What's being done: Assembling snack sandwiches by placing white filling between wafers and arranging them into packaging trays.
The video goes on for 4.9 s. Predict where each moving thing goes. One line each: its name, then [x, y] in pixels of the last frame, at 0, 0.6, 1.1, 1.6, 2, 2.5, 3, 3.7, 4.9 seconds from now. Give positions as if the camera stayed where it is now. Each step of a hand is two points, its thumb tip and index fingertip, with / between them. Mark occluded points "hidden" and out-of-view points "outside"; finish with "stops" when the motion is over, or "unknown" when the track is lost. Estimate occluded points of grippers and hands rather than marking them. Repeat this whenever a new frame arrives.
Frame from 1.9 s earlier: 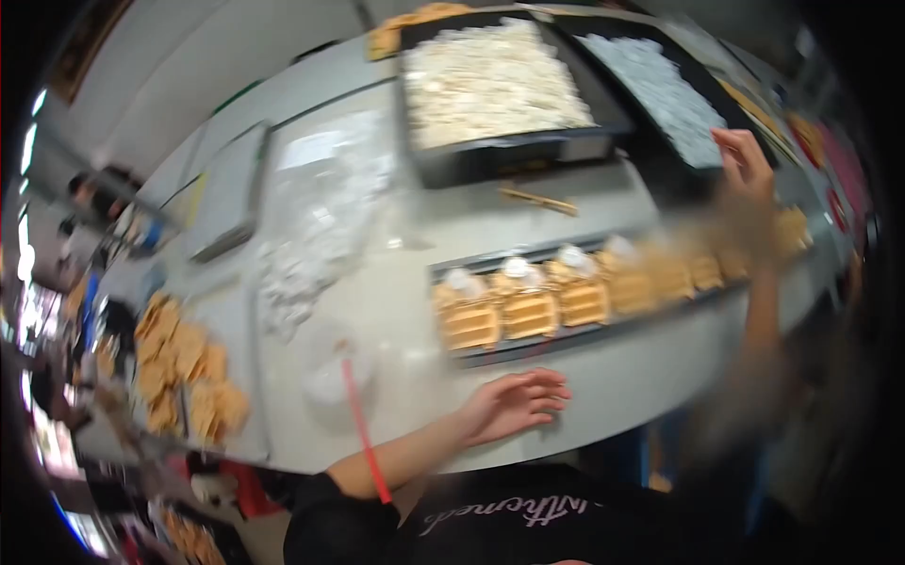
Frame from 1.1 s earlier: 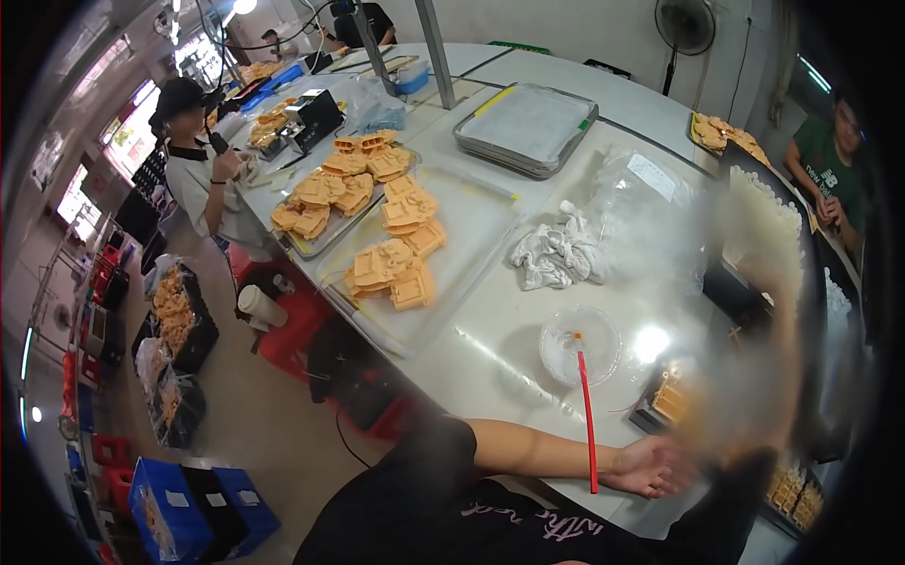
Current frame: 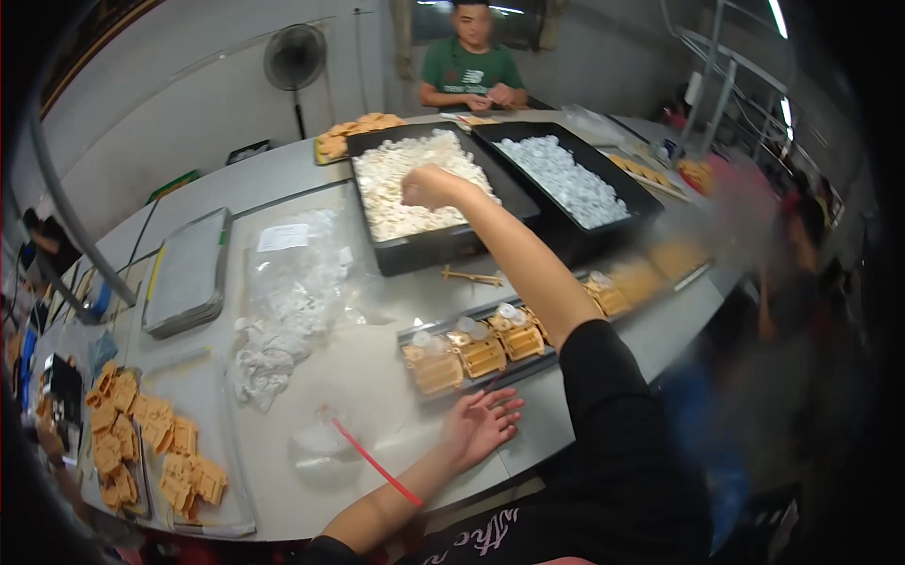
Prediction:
handful of white plastic gears: hidden hidden hidden hidden hidden [504, 420] [498, 413] [487, 413] [509, 407]
small white plastic gear: hidden hidden hidden hidden hidden [519, 511] [519, 511] hidden [426, 333]
right hand: [404, 203]/[407, 201] [418, 209]/[419, 211] [493, 416]/[493, 409] [502, 436]/[494, 429] [504, 431]/[490, 423] [516, 428]/[514, 411] [510, 518]/[513, 505] [509, 518]/[510, 513] [431, 335]/[432, 331]

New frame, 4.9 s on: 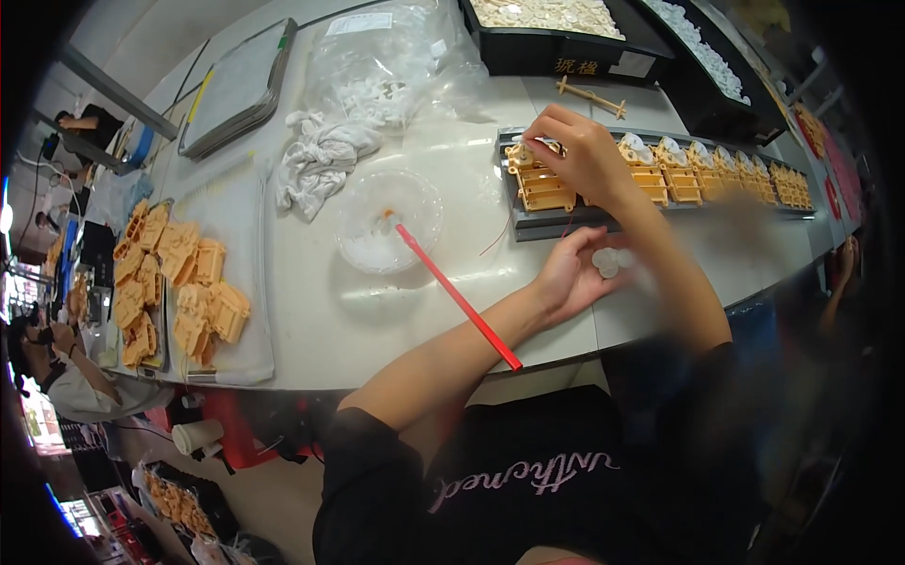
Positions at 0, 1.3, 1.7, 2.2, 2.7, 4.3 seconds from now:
handful of white plastic gears: [611, 261] [595, 258] [598, 262] [586, 257] [597, 256] [596, 258]
small white plastic gear: hidden hidden hidden hidden [607, 144] [576, 145]
left hand: [598, 227]/[628, 230] [585, 226]/[622, 238] [590, 223]/[622, 238] [579, 222]/[612, 230] [585, 224]/[615, 229] [587, 224]/[621, 233]
right hand: [535, 145]/[537, 139] [624, 283]/[632, 273] [620, 272]/[623, 265] [647, 200]/[651, 194] [620, 149]/[621, 145] [592, 158]/[589, 151]

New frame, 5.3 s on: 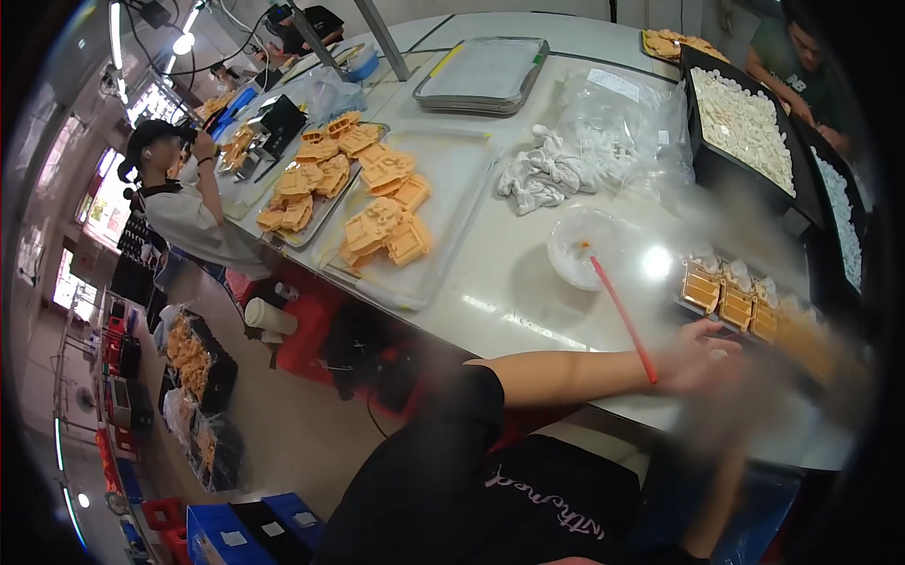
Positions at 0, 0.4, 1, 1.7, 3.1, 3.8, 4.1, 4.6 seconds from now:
right hand: [715, 378]/[722, 365] [725, 379]/[731, 368] [756, 368]/[761, 358] [773, 292]/[776, 287] [770, 291]/[773, 285] [769, 295]/[771, 288] [771, 298]/[772, 291] [772, 322]/[775, 309]

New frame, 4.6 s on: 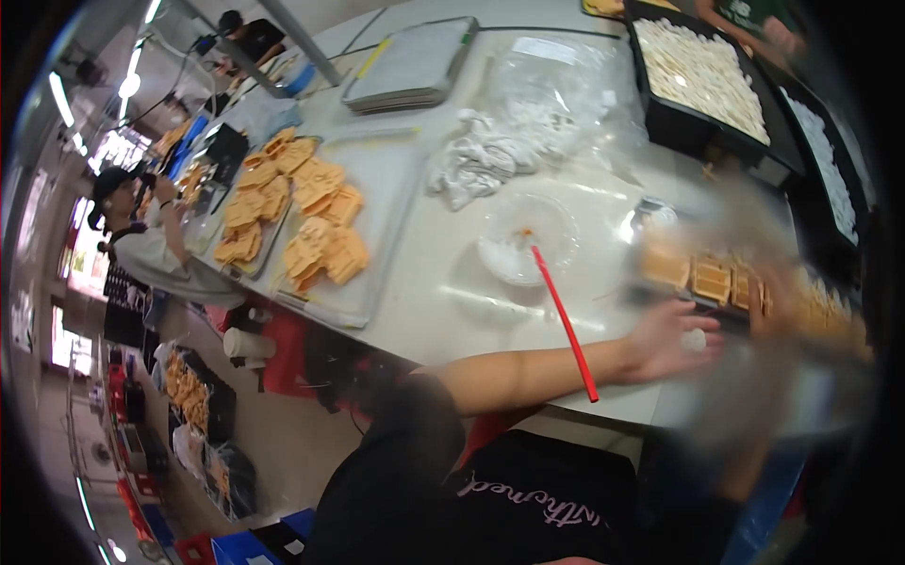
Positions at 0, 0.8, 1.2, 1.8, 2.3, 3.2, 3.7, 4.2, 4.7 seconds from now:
small white plastic gear: hidden hidden hidden [710, 331] [738, 302] [776, 257] [775, 256] [776, 256] hidden
left hand: [690, 300]/[719, 325] [699, 307]/[732, 340] [698, 307]/[723, 340] [698, 309]/[723, 337] [695, 310]/[719, 338] [694, 310]/[712, 338] unknown
right hand: [755, 286]/[756, 271] [695, 367]/[699, 354] [710, 347]/[712, 337] [717, 344]/[721, 336] [735, 334]/[738, 324] [783, 265]/[785, 258] [780, 267]/[783, 261] [781, 269]/[782, 264] [786, 278]/[787, 267]

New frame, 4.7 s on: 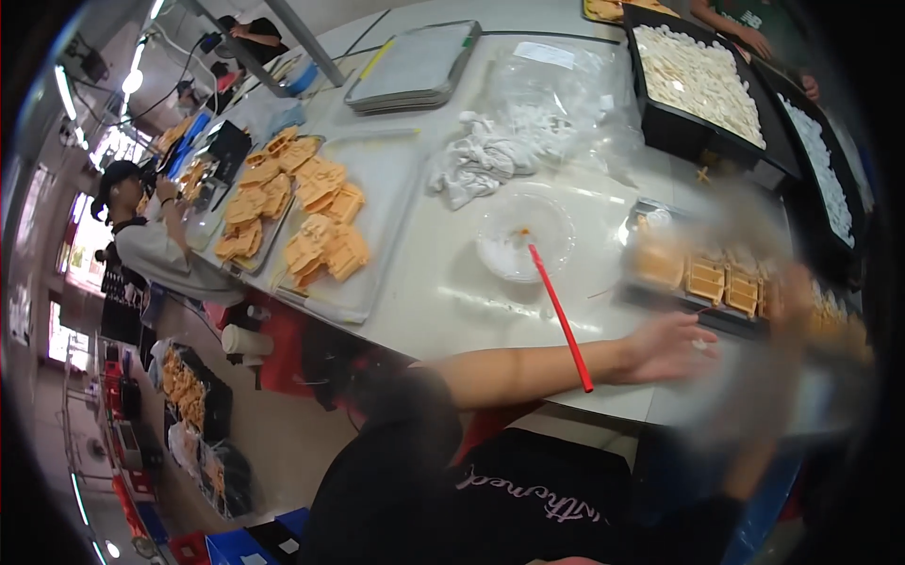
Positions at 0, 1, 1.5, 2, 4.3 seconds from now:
small white plastic gear: hidden hidden hidden [705, 333] [795, 271]
right hand: [779, 279]/[780, 268] [690, 365]/[698, 352] [710, 346]/[713, 337] [710, 346]/[713, 333] [797, 283]/[799, 279]

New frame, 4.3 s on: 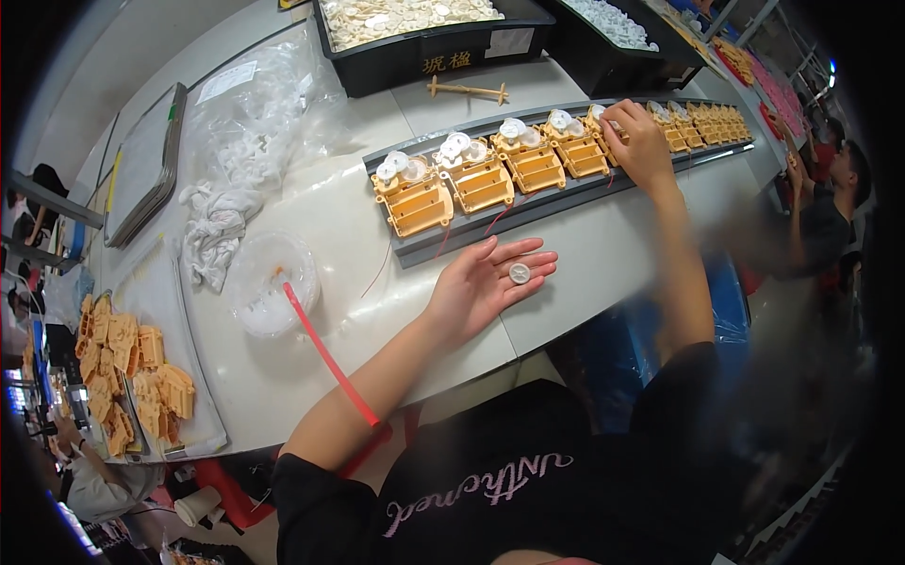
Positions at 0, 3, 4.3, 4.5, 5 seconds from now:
right hand: [609, 122]/[609, 117] [560, 32]/[556, 24] [525, 265]/[507, 255] [529, 301]/[508, 289] [539, 255]/[544, 246]

